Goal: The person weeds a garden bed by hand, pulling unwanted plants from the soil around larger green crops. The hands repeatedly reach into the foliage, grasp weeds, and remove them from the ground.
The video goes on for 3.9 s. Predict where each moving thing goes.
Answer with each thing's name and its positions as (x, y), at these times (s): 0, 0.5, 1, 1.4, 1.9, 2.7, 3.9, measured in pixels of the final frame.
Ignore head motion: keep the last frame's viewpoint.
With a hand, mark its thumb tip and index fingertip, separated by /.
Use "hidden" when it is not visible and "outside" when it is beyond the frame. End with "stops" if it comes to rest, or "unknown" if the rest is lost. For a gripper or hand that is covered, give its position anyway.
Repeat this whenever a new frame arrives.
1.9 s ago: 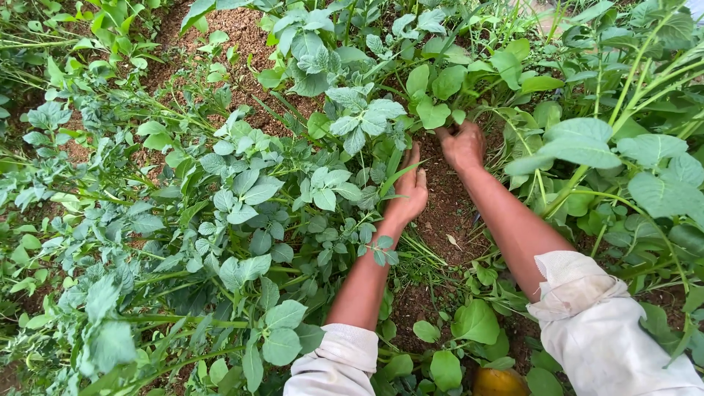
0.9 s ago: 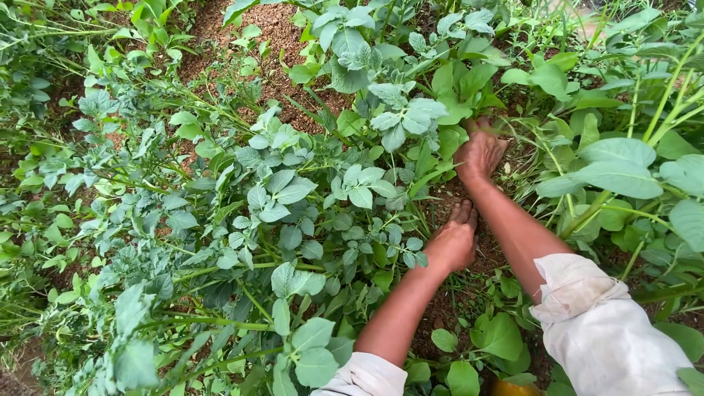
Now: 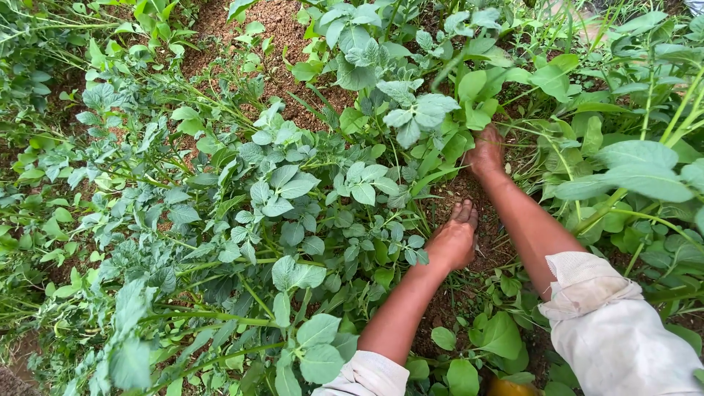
broad-leaved weed bunch: (480, 99) (495, 96) (519, 105) (520, 127) (495, 191) hidden hidden
left hand: (476, 238)/(473, 214) (475, 240)/(473, 214) (473, 240)/(473, 213) (462, 249)/(463, 222) (431, 265)/(424, 237) (381, 227)/(365, 218) (367, 227)/(355, 226)
right hand: (479, 130)/(474, 131) (486, 126)/(489, 119) (491, 123)/(493, 122) (485, 149)/(497, 150) (469, 233)/(470, 227) (433, 292)/(452, 264) (384, 181)/(383, 167)

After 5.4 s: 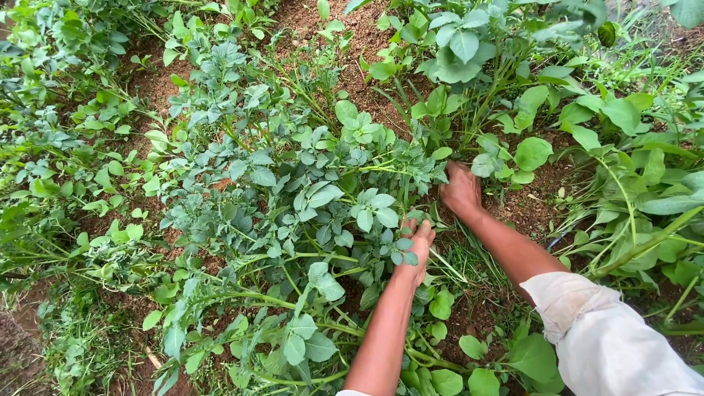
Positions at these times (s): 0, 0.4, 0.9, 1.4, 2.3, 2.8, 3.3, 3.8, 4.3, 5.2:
left hand: (430, 220)/(410, 220) (428, 219)/(408, 221) (429, 222)/(409, 224) (426, 220)/(405, 221) (427, 227)/(413, 214) (425, 233)/(416, 218) (427, 231)/(413, 215) (446, 219)/(450, 200) (422, 219)/(423, 183) (405, 226)/(425, 209)
right hand: (443, 187)/(443, 178) (440, 191)/(442, 177) (440, 191)/(443, 173) (443, 190)/(444, 180) (441, 184)/(449, 183) (427, 203)/(436, 201) (449, 181)/(455, 197) (452, 172)/(458, 185) (458, 171)/(464, 178) (436, 188)/(442, 173)

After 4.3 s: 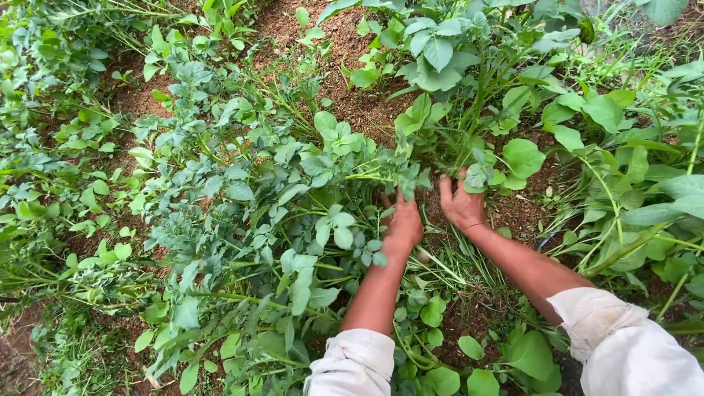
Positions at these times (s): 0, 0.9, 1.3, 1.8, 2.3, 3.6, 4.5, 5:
left hand: (413, 226)/(412, 189) (396, 233)/(416, 214) (395, 233)/(417, 211) (410, 228)/(418, 210) (414, 226)/(419, 216) (413, 224)/(418, 224) (413, 225)/(421, 210) (407, 231)/(420, 213)
right hand: (444, 178)/(451, 184) (427, 192)/(432, 177) (429, 175)/(427, 182) (431, 189)/(435, 186) (422, 174)/(427, 180) (414, 205)/(422, 186) (482, 165)/(476, 171) (457, 181)/(464, 188)

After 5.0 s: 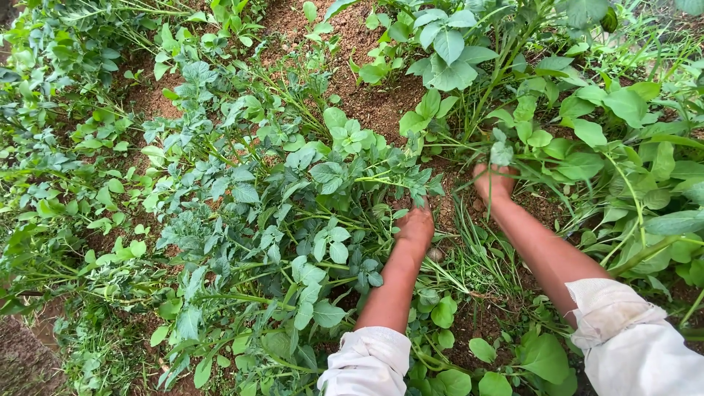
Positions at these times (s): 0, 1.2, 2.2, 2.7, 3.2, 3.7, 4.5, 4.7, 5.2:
bundle of long grass weeds: (475, 253) (475, 253) (475, 253) (475, 253) (489, 242) (480, 259) (508, 224) (501, 214) (471, 227)
left hand: (416, 228)/(429, 210) (419, 225)/(425, 203) (422, 224)/(433, 201) (418, 230)/(428, 215) (454, 314)/(471, 272) (503, 356)/(489, 320) (503, 353)/(492, 324) (502, 348)/(486, 316) (498, 338)/(478, 307)
right hand: (468, 178)/(475, 184) (476, 144)/(468, 152) (451, 156)/(448, 175) (469, 179)/(477, 197) (494, 278)/(509, 283) (475, 308)/(496, 245) (521, 271)/(531, 235) (513, 271)/(526, 238) (495, 280)/(511, 255)

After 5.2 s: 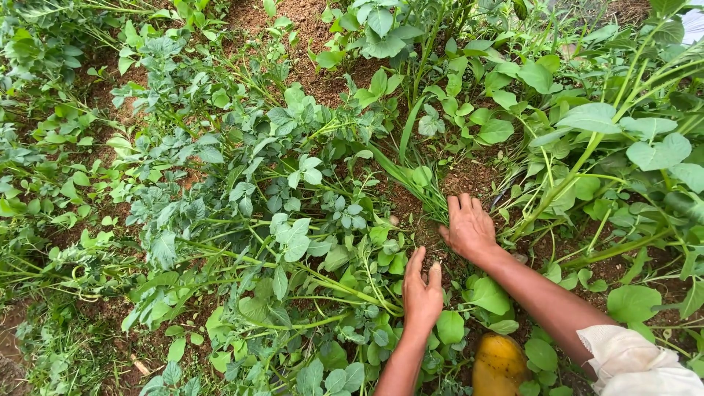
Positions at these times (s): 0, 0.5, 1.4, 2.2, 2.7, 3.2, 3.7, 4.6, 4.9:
bundle of long grass weeds: (418, 185) (437, 162) (444, 169) (450, 176) stops
left hand: (437, 265)/(422, 245) (401, 263)/(381, 261) (420, 250)/(392, 238) (389, 217)/(366, 213) (397, 218)/(377, 200) (380, 213)/(355, 208) (381, 216)/(354, 211) (395, 237)/(392, 213) (401, 277)/(411, 251)
right hand: (440, 229)/(452, 205) (440, 206)/(453, 185) (445, 214)/(460, 184) (403, 203)/(399, 198) (401, 190)/(398, 191) (396, 188)/(393, 186) (379, 195)/(377, 189) (413, 216)/(405, 213) (414, 216)/(412, 219)

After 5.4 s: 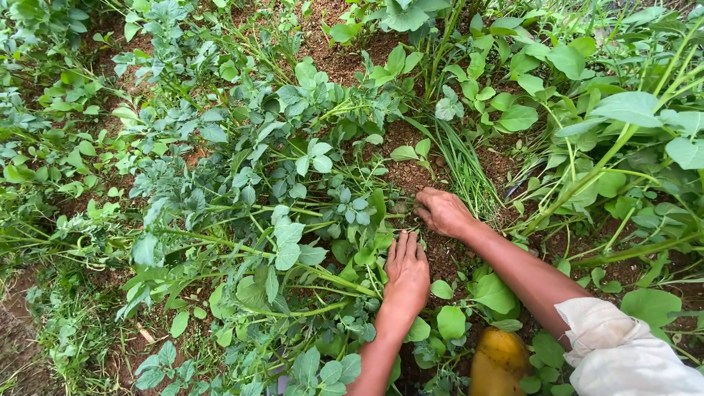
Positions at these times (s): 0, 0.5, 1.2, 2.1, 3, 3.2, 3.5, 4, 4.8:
leafy blue-green potato stem: (315, 157) (315, 157) (315, 157) (315, 132) (338, 125) (338, 125) (343, 120) (380, 108) (452, 91)
left hand: (417, 281)/(418, 252) (412, 277)/(418, 251) (419, 237)/(390, 208) (396, 238)/(364, 244) (375, 231)/(353, 219) (372, 231)/(350, 218) (373, 231)/(351, 216) (369, 239)/(336, 239) (371, 219)/(370, 202)
right hand: (421, 211)/(420, 213) (443, 185)/(442, 186) (422, 192)/(417, 188) (397, 204)/(390, 186) (340, 240)/(331, 239) (330, 246)/(321, 241) (326, 232)/(322, 205) (374, 195)/(383, 157) (401, 183)/(388, 159)

